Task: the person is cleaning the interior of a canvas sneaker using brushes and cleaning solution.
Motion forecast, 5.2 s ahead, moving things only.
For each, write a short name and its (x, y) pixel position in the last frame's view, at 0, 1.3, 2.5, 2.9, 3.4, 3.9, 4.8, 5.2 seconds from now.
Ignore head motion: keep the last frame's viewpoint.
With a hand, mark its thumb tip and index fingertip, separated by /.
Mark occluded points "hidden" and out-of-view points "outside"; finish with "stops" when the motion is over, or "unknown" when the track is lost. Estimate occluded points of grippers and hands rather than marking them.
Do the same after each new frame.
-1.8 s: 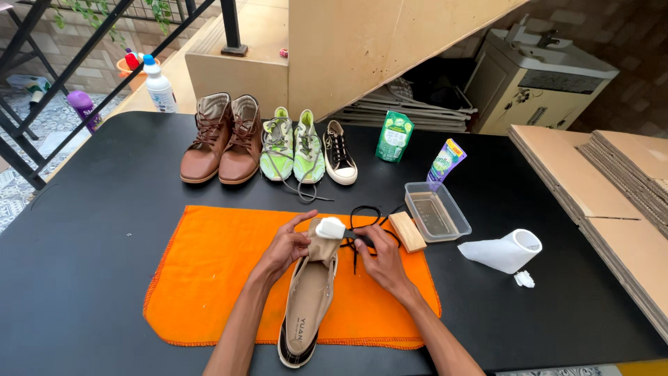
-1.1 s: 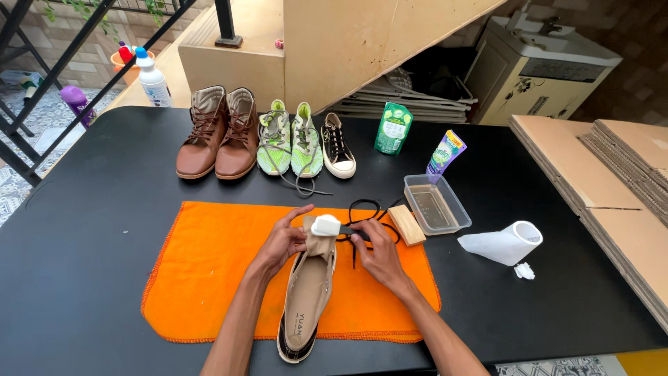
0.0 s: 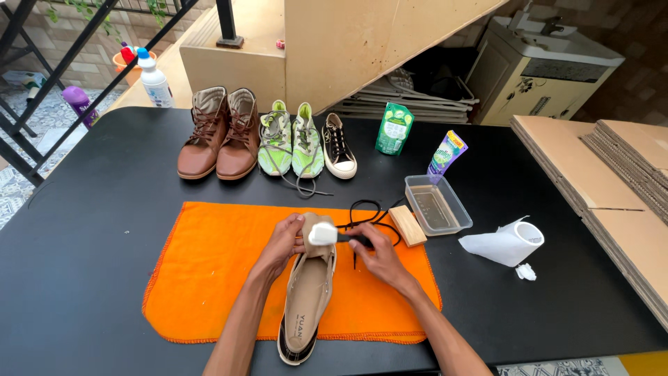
white brush with black handle: (333, 235) (342, 236) (350, 225) (340, 240) (346, 236) (336, 251) (336, 248) (347, 238)
left hand: (301, 218)/(310, 224) (301, 215)/(302, 222) (299, 214)/(300, 222) (299, 213)/(300, 222) (298, 213)/(299, 222) (299, 213)/(299, 220) (304, 214)/(305, 222) (316, 241)/(315, 228)
right hand: (350, 240)/(348, 234) (359, 238)/(357, 233) (364, 234)/(362, 231) (358, 239)/(356, 237) (362, 239)/(359, 239) (355, 245)/(353, 241) (353, 246)/(351, 245) (366, 236)/(362, 235)

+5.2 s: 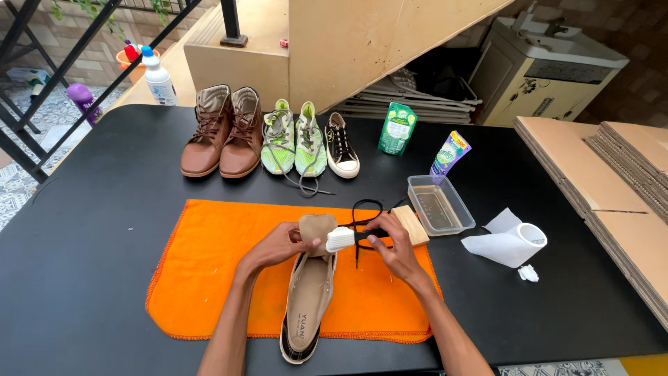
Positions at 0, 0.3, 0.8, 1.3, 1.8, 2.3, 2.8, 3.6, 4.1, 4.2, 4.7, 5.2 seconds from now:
white brush with black handle: (350, 237) (340, 255) (335, 255) (346, 244) (343, 250) (343, 246) (354, 239) (350, 243) (350, 235) (351, 238) (360, 228) (351, 228)
left hand: (319, 239)/(317, 227) (319, 233)/(326, 228) (311, 228)/(317, 232) (312, 226)/(320, 231) (312, 227)/(318, 232) (311, 227)/(316, 236) (308, 225)/(314, 235) (311, 223)/(319, 234) (314, 226)/(323, 235) stops
right hand: (369, 235)/(364, 234) (356, 246)/(353, 246) (354, 239)/(351, 243) (363, 234)/(357, 239) (359, 233)/(354, 240) (360, 231)/(354, 239) (371, 228)/(365, 235) (367, 227)/(361, 233) (368, 223)/(360, 230) (371, 222)/(363, 228) (380, 218)/(371, 224) (374, 217)/(367, 223)

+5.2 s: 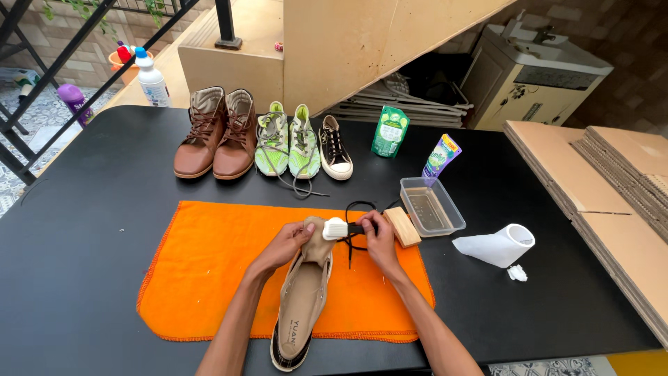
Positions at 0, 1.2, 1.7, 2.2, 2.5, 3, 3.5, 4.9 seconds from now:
white brush with black handle: (344, 229) (311, 250) (326, 222) (316, 239) (323, 228) (323, 241) (333, 226) (339, 231)
left hand: (308, 229)/(318, 233) (300, 235)/(302, 246) (300, 231)/(301, 246) (299, 230)/(302, 243) (299, 228)/(302, 243) (298, 230)/(303, 243) (298, 229)/(302, 241) (304, 222)/(305, 224)
right hand: (367, 218)/(360, 223) (315, 228)/(323, 227) (330, 209)/(337, 210) (323, 215)/(330, 218) (334, 209)/(339, 212) (331, 217)/(337, 217) (343, 209)/(346, 211) (349, 205)/(351, 208)

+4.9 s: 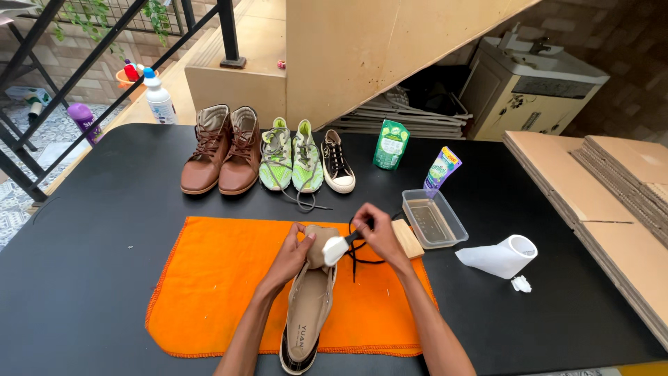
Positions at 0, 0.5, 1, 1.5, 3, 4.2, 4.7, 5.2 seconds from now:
white brush with black handle: (343, 244) (337, 251) (344, 237) (354, 230) (349, 228) (346, 233) (346, 237) (340, 241)
right hand: (353, 219)/(355, 222) (347, 223)/(350, 225) (357, 218)/(359, 220) (367, 211)/(368, 213) (363, 212)/(364, 213) (362, 211)/(363, 213) (360, 213)/(360, 213) (352, 215)/(352, 217)

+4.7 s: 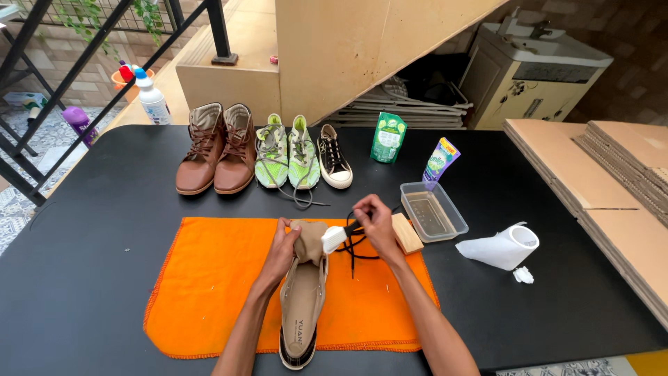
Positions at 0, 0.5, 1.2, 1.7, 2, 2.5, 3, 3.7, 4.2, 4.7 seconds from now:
unlaced black canvas sneaker with tan lining: (303, 295) (302, 295) (303, 296) (304, 298) (304, 298) (306, 285) (320, 289) (314, 288) (318, 291) (337, 289)
white brush with black handle: (342, 234) (336, 238) (352, 221) (359, 208) (335, 214) (333, 212) (337, 251) (323, 256) (326, 245) (341, 237)
left hand: (295, 228)/(297, 233) (294, 229)/(295, 233) (297, 229)/(298, 232) (286, 223)/(284, 225) (296, 243)/(283, 258) (298, 268)/(279, 281) (305, 253)/(305, 259) (292, 254)/(295, 251) (305, 267)/(297, 279) (331, 256)/(336, 238)
right hand: (355, 209)/(356, 209) (347, 212)/(348, 213) (372, 203)/(372, 204) (372, 209)/(367, 209) (350, 215)/(342, 219) (344, 217)/(348, 222) (330, 256)/(331, 254) (327, 263)/(333, 270) (330, 254)/(339, 260) (346, 241)/(354, 244)

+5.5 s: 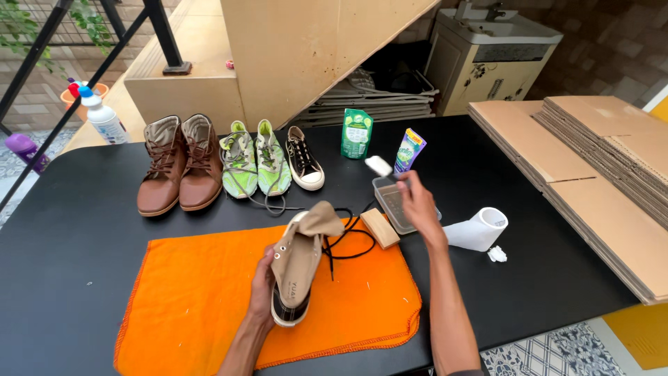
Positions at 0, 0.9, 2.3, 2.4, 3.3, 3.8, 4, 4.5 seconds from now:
unlaced black canvas sneaker with tan lining: (297, 265) (277, 257) (275, 260) (277, 260) (286, 262) (289, 285) (293, 293) (302, 308)
white brush with black handle: (386, 172) (402, 199) (404, 192) (405, 197) (293, 230) (323, 237) (327, 254) (321, 255)
left hand: (273, 251)/(289, 251) (250, 249)/(264, 249) (243, 251)/(256, 242) (244, 251)/(256, 240) (262, 258)/(265, 260) (271, 265)/(275, 265) (279, 271)/(281, 273) (277, 263)/(282, 272)
right hand: (397, 184)/(394, 184) (414, 205)/(416, 204) (415, 203)/(417, 201) (414, 204)/(417, 203) (313, 250)/(306, 253) (339, 234)/(336, 234) (340, 240)/(342, 244) (335, 242)/(335, 247)

